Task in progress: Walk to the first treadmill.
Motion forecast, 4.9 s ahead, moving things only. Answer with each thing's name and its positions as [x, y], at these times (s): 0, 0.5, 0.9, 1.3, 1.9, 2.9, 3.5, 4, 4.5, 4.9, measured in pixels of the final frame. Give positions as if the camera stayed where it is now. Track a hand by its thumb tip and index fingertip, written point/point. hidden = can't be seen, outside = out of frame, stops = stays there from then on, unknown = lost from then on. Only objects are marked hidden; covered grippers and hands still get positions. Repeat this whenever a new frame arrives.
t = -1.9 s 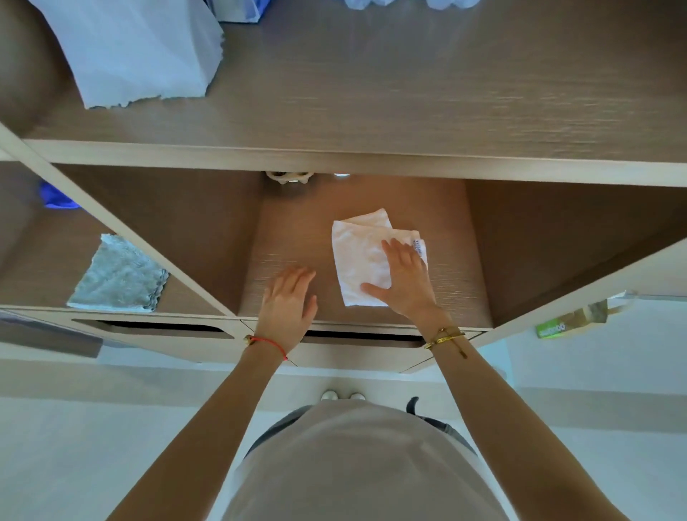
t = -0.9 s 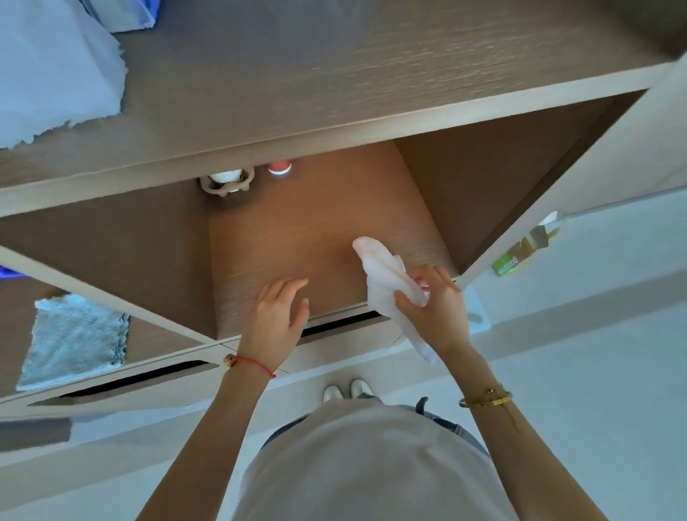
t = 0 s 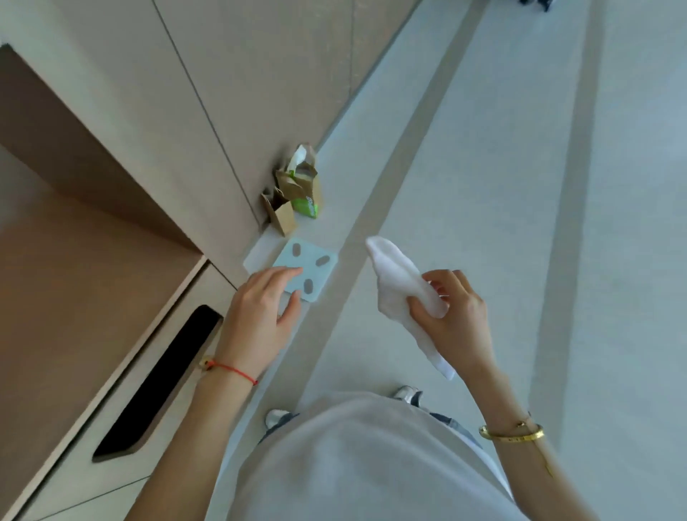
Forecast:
white towel: [407, 294] [620, 311] outside outside outside outside outside outside outside outside
left hand: [293, 294]/[299, 272] [496, 263]/[504, 248] [618, 224]/[621, 221] outside outside outside outside outside outside outside
right hand: [415, 300]/[422, 285] [624, 322]/[641, 309] outside outside outside outside outside outside outside outside

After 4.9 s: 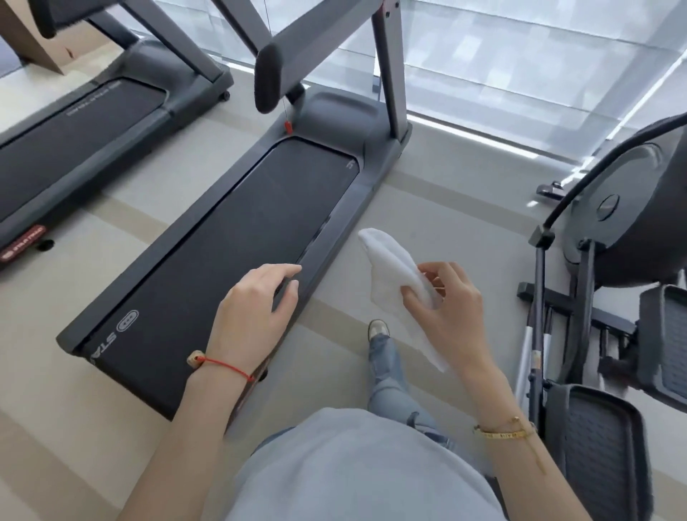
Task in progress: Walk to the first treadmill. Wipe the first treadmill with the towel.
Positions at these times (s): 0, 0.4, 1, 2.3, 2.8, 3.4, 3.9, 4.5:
white towel: [400, 286] [388, 128] [324, 4] [313, 18] [313, 16] [303, 26] [292, 37] [306, 24]
left hand: [290, 284]/[297, 271] [310, 134]/[311, 127] [267, 43]/[262, 38] [263, 42]/[264, 49] [262, 41]/[262, 48] [262, 43]/[260, 47] [263, 51]/[262, 51] [261, 55]/[255, 51]
right hand: [407, 290]/[417, 275] [394, 133]/[399, 115] outside [289, 10]/[277, 15] [284, 3]/[278, 14] [282, 22]/[275, 30] [271, 32]/[263, 39] [282, 14]/[288, 26]

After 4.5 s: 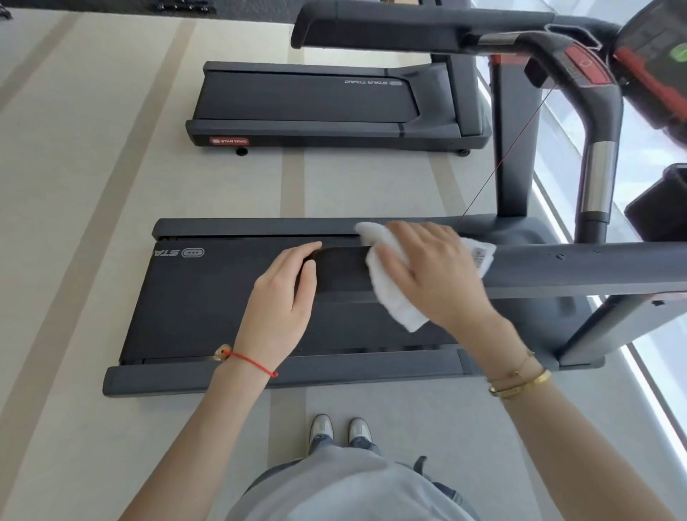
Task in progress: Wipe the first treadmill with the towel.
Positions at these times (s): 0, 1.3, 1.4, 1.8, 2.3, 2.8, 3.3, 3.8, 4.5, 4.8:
white towel: [420, 271] [584, 274] [557, 273] [610, 271] [612, 278] [615, 271] [586, 271] [552, 267] [411, 265] [451, 266]
left hand: [305, 261]/[318, 244] [493, 252]/[485, 249] [501, 249]/[488, 261] [497, 245]/[491, 248] [497, 243]/[491, 246] [498, 244]/[490, 248] [499, 243]/[488, 247] [493, 245]/[478, 247] [329, 258]/[328, 243] [326, 258]/[325, 241]
right hand: [389, 239]/[401, 247] [567, 237]/[552, 243] [532, 253]/[523, 243] [584, 248]/[567, 237] [610, 246]/[576, 234] [581, 243]/[559, 228] [554, 250]/[554, 251] [511, 261]/[515, 246] [358, 242]/[392, 248] [408, 237]/[431, 253]

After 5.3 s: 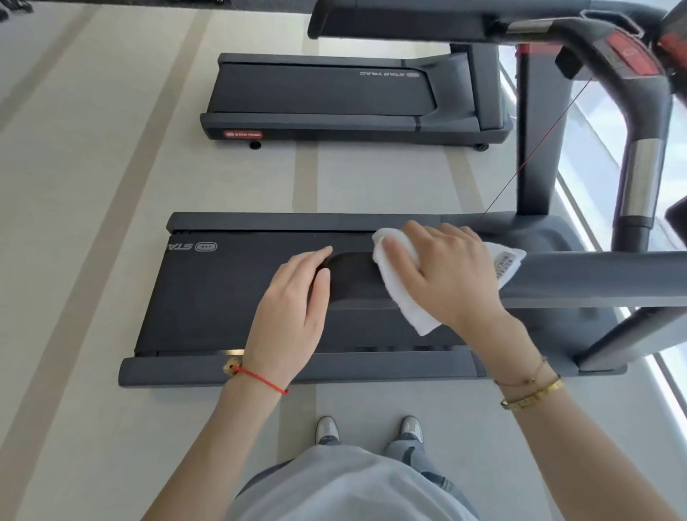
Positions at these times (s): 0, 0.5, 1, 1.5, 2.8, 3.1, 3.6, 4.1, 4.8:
white towel: [441, 275] [465, 280] [502, 279] [637, 279] outside outside outside outside [604, 276]
left hand: [319, 270]/[328, 249] [324, 270]/[331, 250] [378, 264]/[384, 249] [540, 258]/[534, 252] [661, 252]/[636, 255] [657, 252]/[636, 257] [658, 252]/[628, 258] [665, 252]/[636, 258] [519, 264]/[515, 255]
right hand: [397, 235]/[423, 259] [429, 232]/[444, 258] [464, 254]/[471, 245] [603, 253]/[598, 251] outside outside outside outside [573, 246]/[569, 257]

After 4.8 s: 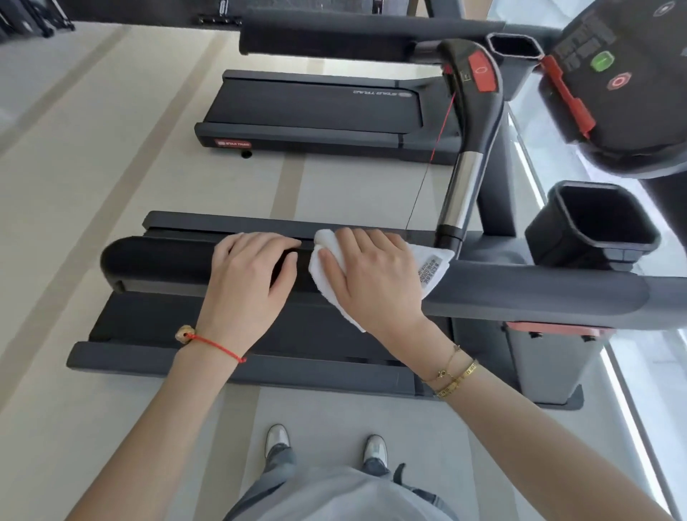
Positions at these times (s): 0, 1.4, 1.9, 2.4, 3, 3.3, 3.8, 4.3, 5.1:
white towel: [375, 275] [216, 262] [222, 263] [212, 258] [192, 259] [171, 256] [180, 256] [190, 260] [293, 272]
left hand: [286, 256]/[293, 248] [137, 246]/[151, 235] [137, 246]/[150, 234] [132, 253]/[137, 227] [100, 253]/[118, 229] [99, 254]/[120, 230] [100, 255]/[120, 232] [102, 255]/[121, 231] [174, 247]/[188, 239]
right hand: [331, 242]/[352, 255] [167, 235]/[205, 245] [173, 238]/[215, 250] [161, 235]/[205, 243] [138, 246]/[183, 239] [117, 231]/[164, 239] [123, 254]/[163, 232] [131, 253]/[177, 234] [251, 251]/[281, 239]

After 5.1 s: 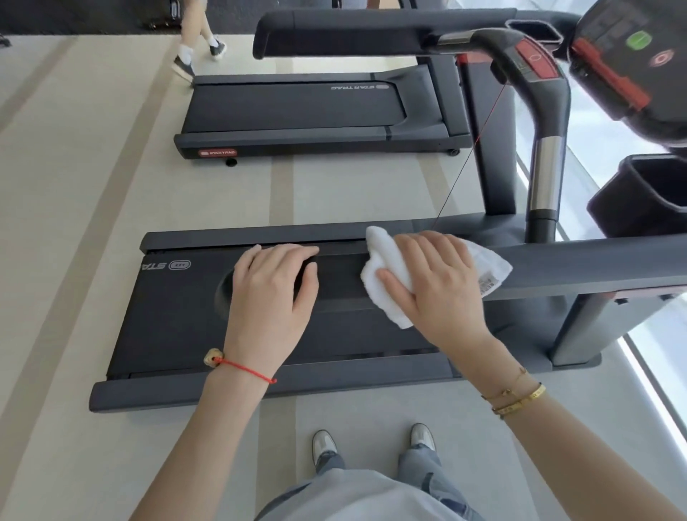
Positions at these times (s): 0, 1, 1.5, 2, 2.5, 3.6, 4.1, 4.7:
white towel: [430, 274] [622, 261] [647, 263] [655, 266] outside outside [652, 179] [651, 183]
left hand: [305, 265]/[311, 256] [522, 250]/[517, 244] [560, 258]/[549, 244] [580, 256]/[569, 243] [631, 242]/[623, 232] [642, 181]/[613, 169] [643, 181]/[614, 171] [644, 181]/[620, 170]
right hand: [386, 259]/[403, 244] [584, 249]/[585, 238] [613, 249]/[607, 240] [621, 248]/[613, 240] [685, 243]/[675, 232] [684, 178]/outside [640, 166]/[621, 155] [634, 168]/[620, 156]

